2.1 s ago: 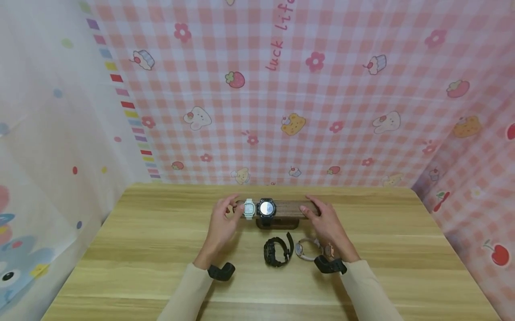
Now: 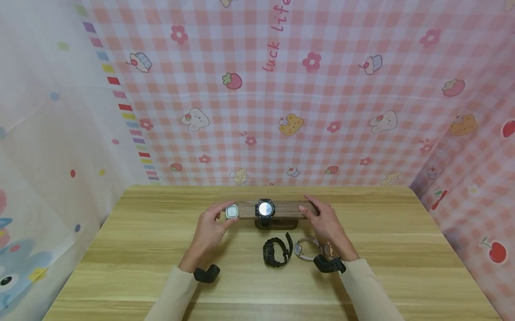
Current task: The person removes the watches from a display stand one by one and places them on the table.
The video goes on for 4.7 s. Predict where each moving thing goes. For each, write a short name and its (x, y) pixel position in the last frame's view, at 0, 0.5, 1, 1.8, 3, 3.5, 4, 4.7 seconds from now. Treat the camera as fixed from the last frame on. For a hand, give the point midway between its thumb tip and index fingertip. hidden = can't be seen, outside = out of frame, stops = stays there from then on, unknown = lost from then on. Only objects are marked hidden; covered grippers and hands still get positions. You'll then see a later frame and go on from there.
white and mint square-faced watch: (232, 212) (229, 220) (241, 233) (252, 248) (255, 251) (254, 251) (247, 253) (247, 253)
left hand: (237, 208) (234, 217) (245, 229) (257, 242) (260, 249) (259, 246) (259, 217) (265, 205)

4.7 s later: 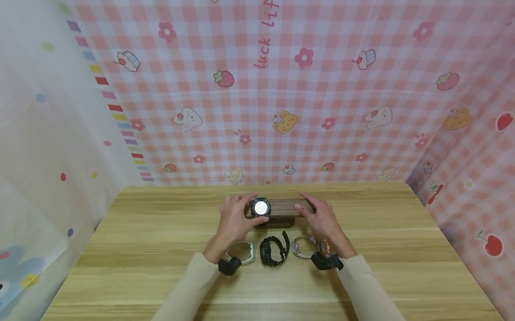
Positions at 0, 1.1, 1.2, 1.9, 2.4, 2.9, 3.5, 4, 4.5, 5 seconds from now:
black round-faced watch: (261, 208) (259, 208) (258, 208) (251, 208) (247, 208) (239, 209) (228, 209) (219, 211) (211, 217) (208, 227)
left hand: (261, 204) (262, 207) (261, 207) (255, 207) (250, 207) (244, 207) (233, 206) (224, 209) (216, 214) (214, 223)

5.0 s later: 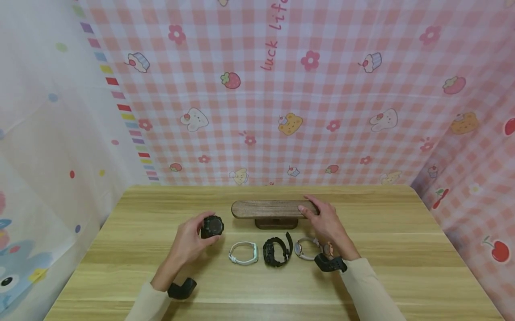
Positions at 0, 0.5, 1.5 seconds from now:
black round-faced watch: (212, 226) (210, 236) (214, 245)
left hand: (218, 222) (216, 229) (221, 239)

